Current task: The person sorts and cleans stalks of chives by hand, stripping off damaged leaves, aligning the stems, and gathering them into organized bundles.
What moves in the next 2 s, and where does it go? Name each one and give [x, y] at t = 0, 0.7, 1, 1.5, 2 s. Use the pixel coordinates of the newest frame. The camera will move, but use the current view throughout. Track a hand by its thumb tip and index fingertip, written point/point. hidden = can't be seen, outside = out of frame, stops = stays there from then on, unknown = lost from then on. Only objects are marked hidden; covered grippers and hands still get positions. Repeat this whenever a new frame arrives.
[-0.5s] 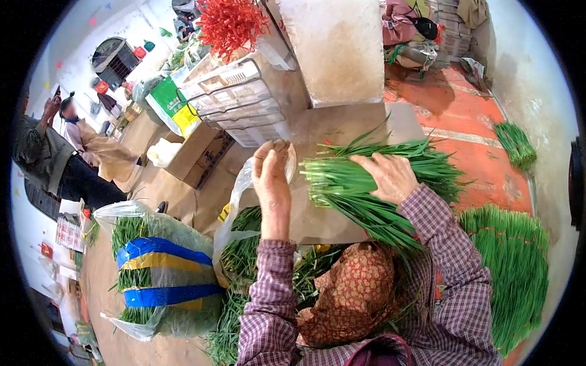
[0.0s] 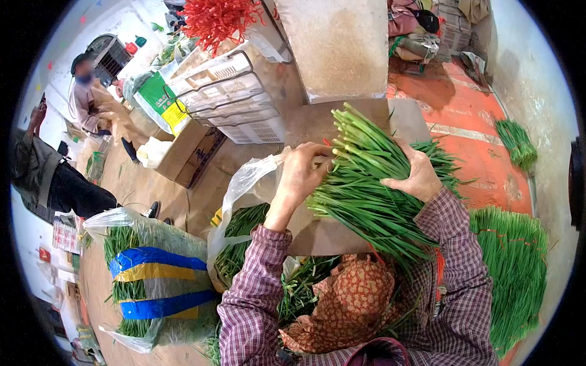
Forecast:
bunch of green chives: [377, 176] [375, 176] [370, 186] [371, 188] [375, 189]
left hand: [329, 162]/[328, 150] [317, 146]/[320, 147] [280, 198]/[277, 212] [353, 211]/[358, 151] [314, 228]/[310, 224]
right hand: [385, 182]/[388, 138] [383, 181]/[386, 139] [374, 200]/[366, 153] [371, 208]/[364, 154] [370, 209]/[364, 157]

